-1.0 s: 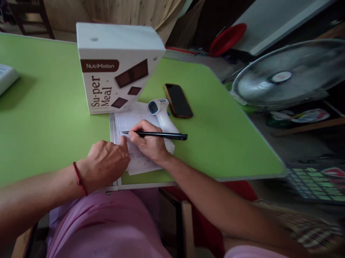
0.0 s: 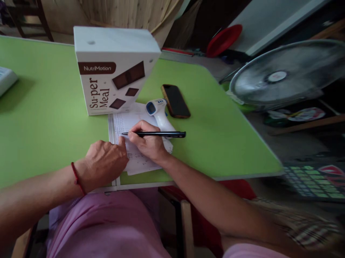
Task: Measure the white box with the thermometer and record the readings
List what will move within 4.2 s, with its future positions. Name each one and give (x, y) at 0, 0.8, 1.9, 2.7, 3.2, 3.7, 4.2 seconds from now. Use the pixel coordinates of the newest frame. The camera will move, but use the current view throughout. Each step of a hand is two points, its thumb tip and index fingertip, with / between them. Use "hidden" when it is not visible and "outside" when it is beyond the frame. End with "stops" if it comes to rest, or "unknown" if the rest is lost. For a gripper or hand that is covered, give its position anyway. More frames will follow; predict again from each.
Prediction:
white NutriMotion Super Meal box: (115, 82) (115, 82) (115, 82) (115, 82) (115, 82) (115, 82) (109, 85)
black pen: (153, 134) (155, 133) (159, 133) (158, 133) (160, 132) (150, 124) (149, 125)
left hand: (123, 157)/(122, 139) (124, 156)/(121, 140) (124, 155)/(120, 142) (124, 154)/(120, 140) (123, 155)/(120, 142) (113, 100)/(91, 80) (102, 104)/(89, 85)
right hand: (130, 132)/(132, 135) (131, 131)/(134, 134) (134, 130)/(136, 134) (133, 130)/(135, 134) (135, 128)/(137, 133) (147, 113)/(138, 113) (150, 119)/(160, 113)

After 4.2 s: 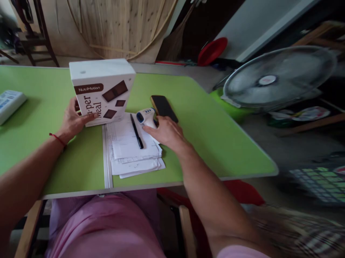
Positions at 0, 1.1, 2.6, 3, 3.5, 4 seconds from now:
white NutriMotion Super Meal box: (104, 100) (111, 110) (112, 114) (113, 113) (116, 110) (115, 109)
white and blue infrared thermometer: (150, 120) (126, 140) (123, 145) (122, 145) (123, 146) (125, 144)
left hand: (98, 116)/(87, 101) (102, 126)/(99, 117) (101, 131)/(98, 120) (102, 130)/(99, 118) (103, 128)/(99, 114) (102, 128)/(98, 114)
right hand: (143, 127)/(153, 122) (123, 158)/(125, 154) (120, 165)/(124, 159) (119, 165)/(124, 160) (119, 164)/(121, 158) (121, 162)/(121, 159)

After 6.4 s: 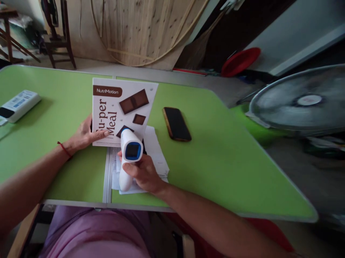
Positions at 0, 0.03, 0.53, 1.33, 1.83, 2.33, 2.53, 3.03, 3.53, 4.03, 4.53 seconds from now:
white NutriMotion Super Meal box: (121, 116) (120, 116) (121, 116) (121, 114) (120, 114) (110, 101) (107, 101) (111, 106) (114, 105) stops
white and blue infrared thermometer: (130, 152) (130, 152) (129, 152) (130, 152) (131, 151) (159, 134) (160, 135) (157, 139) stops
black pen: (143, 144) (143, 144) (143, 144) (143, 144) (143, 144) (143, 144) (143, 144) (143, 144) (146, 137) (139, 152) (147, 154)
left hand: (111, 134)/(109, 123) (111, 134)/(109, 122) (111, 135)/(108, 122) (111, 134)/(109, 122) (110, 134)/(108, 122) (104, 124)/(100, 108) (101, 121)/(93, 102) (100, 119)/(87, 98) (123, 170)/(124, 158) (113, 174)/(120, 160) (113, 174)/(120, 161)
right hand: (120, 164)/(123, 164) (120, 165)/(123, 164) (120, 165)/(125, 165) (122, 164)/(125, 164) (123, 162)/(125, 164) (150, 139)/(154, 142) (152, 138)/(159, 142) (148, 139)/(150, 136) (147, 145)/(142, 130) (131, 152)/(124, 149) (128, 154)/(130, 157)

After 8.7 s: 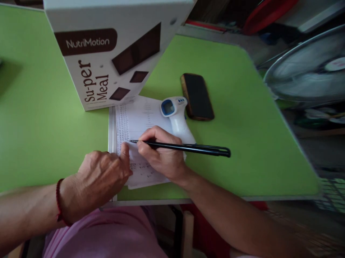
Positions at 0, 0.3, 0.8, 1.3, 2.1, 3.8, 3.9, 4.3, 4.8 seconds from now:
white NutriMotion Super Meal box: (115, 64) (115, 64) (115, 64) (115, 64) (115, 64) hidden (124, 82) (124, 79) (128, 80)
white and blue infrared thermometer: (178, 120) (178, 120) (178, 120) (178, 120) (178, 120) (246, 136) (185, 165) (137, 149) (147, 149)
black pen: (180, 147) (179, 146) (177, 146) (177, 146) (181, 151) (152, 149) hidden hidden hidden
left hand: (116, 166)/(126, 146) (118, 166)/(126, 147) (116, 166)/(127, 145) (119, 166)/(127, 146) (125, 168)/(125, 148) unknown
right hand: (140, 141)/(144, 147) (140, 139)/(143, 145) (140, 139)/(143, 144) (139, 140)/(143, 145) (146, 134)/(142, 132) (198, 145)/(178, 134) (163, 167)/(149, 156) (121, 157)/(125, 154) (129, 159)/(136, 159)

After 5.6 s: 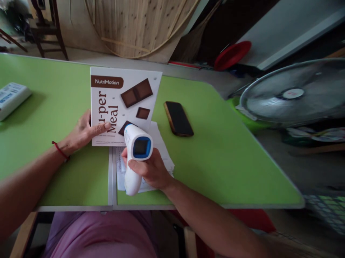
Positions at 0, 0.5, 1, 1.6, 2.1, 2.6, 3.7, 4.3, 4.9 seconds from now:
white NutriMotion Super Meal box: (122, 108) (123, 109) (122, 107) (116, 100) stops
white and blue infrared thermometer: (136, 153) (135, 154) (141, 150) (160, 128) stops
black pen: hidden hidden (140, 147) (141, 147) (144, 145) (209, 152) (163, 164) stops
left hand: (112, 125)/(112, 115) (112, 126)/(112, 115) (107, 125)/(106, 115) (104, 120)/(97, 104) (91, 106)/(72, 86) (122, 165)/(121, 160) (115, 168)/(121, 168) stops
right hand: (124, 162)/(133, 165) (123, 163)/(132, 164) (131, 158)/(134, 155) (151, 129)/(160, 129) (141, 140)/(138, 131) (166, 133)/(155, 130) (131, 155)/(133, 158) stops

